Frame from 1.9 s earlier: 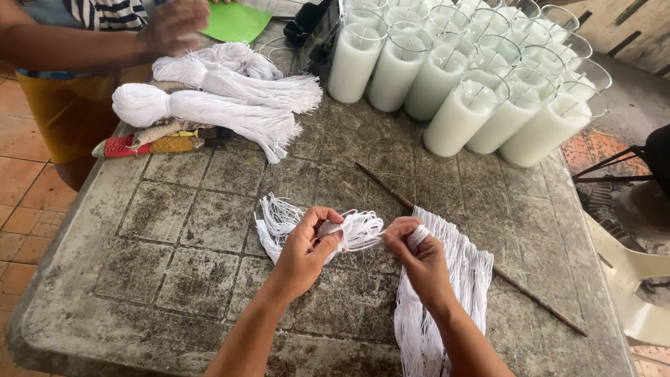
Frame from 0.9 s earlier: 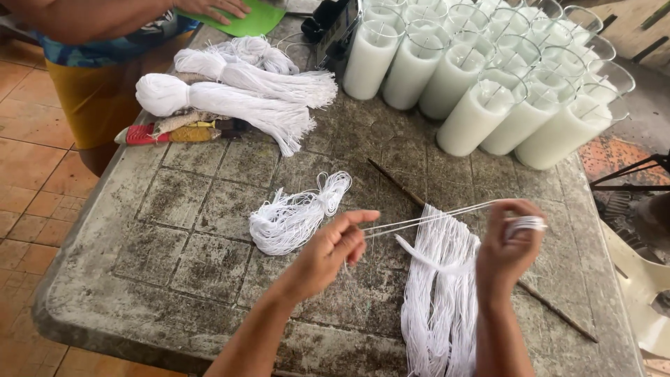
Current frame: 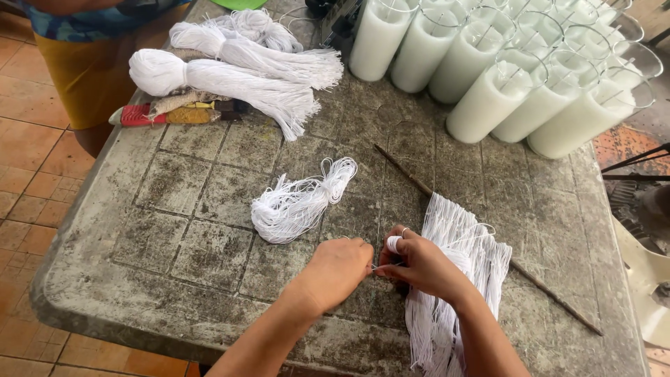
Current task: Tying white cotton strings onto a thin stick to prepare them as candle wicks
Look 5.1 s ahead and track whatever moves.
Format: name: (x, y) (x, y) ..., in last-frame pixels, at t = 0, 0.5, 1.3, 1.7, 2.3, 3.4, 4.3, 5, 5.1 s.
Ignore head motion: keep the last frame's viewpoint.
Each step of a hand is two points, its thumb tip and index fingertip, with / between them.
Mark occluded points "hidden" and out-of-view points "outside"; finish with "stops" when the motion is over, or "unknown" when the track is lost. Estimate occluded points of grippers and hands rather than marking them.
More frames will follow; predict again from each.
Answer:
thin bunch of white wick strings: (389, 253) (386, 253) (423, 242) (410, 243) (405, 244) (406, 237) (428, 246) (429, 235) (422, 238)
left hand: (367, 272)/(358, 273) (353, 271)/(342, 260) (415, 277)/(417, 265) (398, 251)/(395, 236) (393, 238)/(386, 207) (391, 247)/(383, 244) (402, 253)/(402, 248) (407, 265)/(410, 270) (410, 267)/(411, 274)
right hand: (380, 274)/(389, 267) (382, 273)/(388, 269) (399, 245)/(397, 229) (412, 227)/(390, 224) (383, 248)/(376, 250) (381, 262)/(379, 236) (405, 257)/(403, 246) (412, 231)/(414, 222) (407, 236)/(404, 227)

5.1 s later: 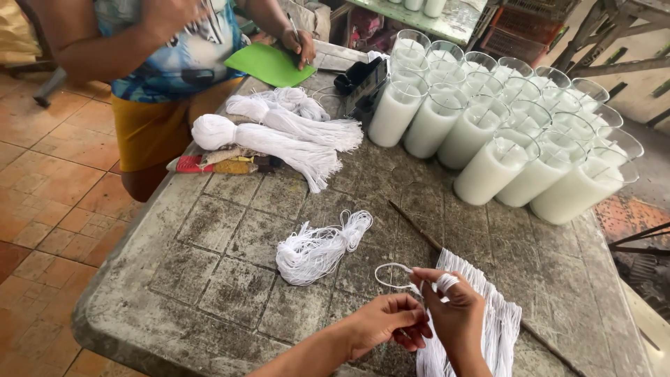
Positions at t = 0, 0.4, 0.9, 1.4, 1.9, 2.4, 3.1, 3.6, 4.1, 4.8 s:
loose knotted bundle of white strings: (320, 247) (320, 247) (320, 247) (320, 247) (320, 247) (320, 247) (320, 247) (320, 247) (320, 247) (344, 256)
thin bunch of white wick strings: (433, 285) (431, 287) (431, 281) (428, 282) (427, 278) (422, 283) (433, 279) (432, 284) (464, 298) (437, 301)
left hand: (423, 312)/(424, 319) (403, 281)/(405, 276) (396, 291)/(381, 315) (406, 282)/(406, 280) (410, 285)/(407, 282) (391, 272)/(393, 273) (404, 279)/(403, 279) (409, 282)/(395, 243) (401, 293)/(397, 309) (374, 267)/(373, 253)
right hand: (420, 282)/(417, 273) (420, 292)/(423, 279) (418, 279)/(420, 281) (412, 288)/(414, 290) (417, 279)/(414, 294) (418, 280)/(414, 289) (410, 285)/(407, 281) (432, 288)/(414, 304) (547, 263)/(527, 261) (459, 261)/(440, 266)

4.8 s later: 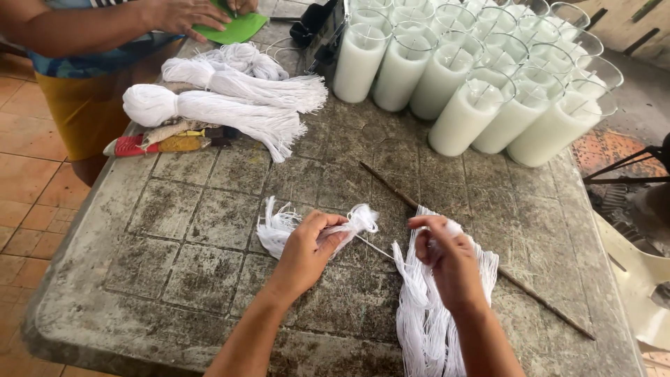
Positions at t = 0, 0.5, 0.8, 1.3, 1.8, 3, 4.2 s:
loose knotted bundle of white strings: (312, 230) (341, 241) (344, 239) (306, 215) (265, 228) stops
thin bunch of white wick strings: (410, 267) (423, 245) (402, 254) (423, 244) (430, 235) (376, 255) (406, 245)
left hand: (344, 238)/(344, 223) (343, 243)/(352, 241) (341, 237)/(352, 234) (288, 211)/(300, 205) (299, 215)/(297, 193) (331, 270)/(323, 269) (382, 262)/(376, 264)
right hand: (431, 223)/(412, 230) (398, 245)/(400, 237) (374, 269)/(370, 256) (409, 243)/(410, 242) (411, 238)/(414, 236) (352, 276)/(348, 251) (381, 249)/(376, 256)

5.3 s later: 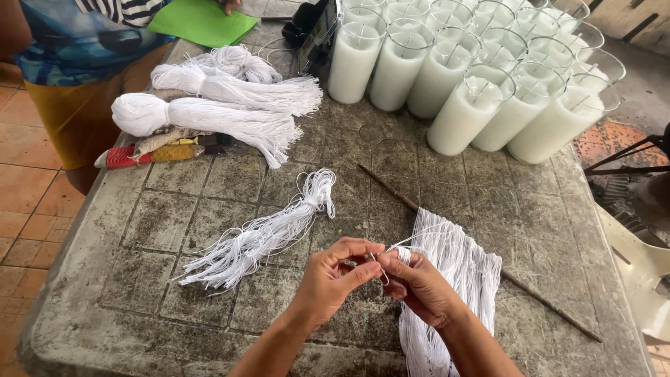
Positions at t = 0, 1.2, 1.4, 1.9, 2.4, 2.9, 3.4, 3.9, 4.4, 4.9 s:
thin bunch of white wick strings: (398, 258) (395, 260) (394, 260) (455, 219) (427, 216) (377, 253) (368, 227) (380, 240) (361, 247) (385, 269)
left hand: (378, 269)/(383, 252) (370, 261)/(379, 259) (361, 254)/(377, 258) (320, 242)/(329, 235) (293, 236)/(297, 225) (332, 250)/(330, 249) (345, 270)/(352, 272) (342, 267)/(346, 267) (335, 260)/(335, 260) (358, 271)/(351, 261)
right hand: (383, 259)/(382, 273) (374, 267)/(374, 273) (373, 267)/(367, 270) (490, 208)/(499, 212) (479, 206)/(485, 213) (357, 264)/(354, 241) (339, 236)/(334, 234) (346, 246)/(343, 242) (329, 265)/(327, 263) (375, 256)/(374, 257)

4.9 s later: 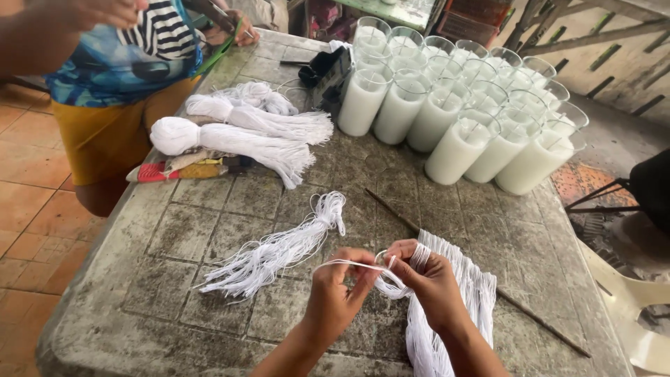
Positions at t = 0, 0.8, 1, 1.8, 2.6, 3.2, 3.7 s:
thin bunch of white wick strings: (400, 272) (427, 257) (424, 253) (410, 264) stops
left hand: (377, 272)/(372, 263) (409, 248)/(407, 249) (411, 247)/(413, 241) (400, 248)/(399, 250) (386, 237)/(398, 242) (387, 245)/(389, 252) (380, 240)/(383, 246)
right hand: (390, 261)/(389, 263) (412, 256)/(411, 260) (411, 254)/(413, 255) (411, 250)/(415, 265) (409, 254)/(405, 266) (406, 256)/(401, 266) (407, 253)/(401, 260)

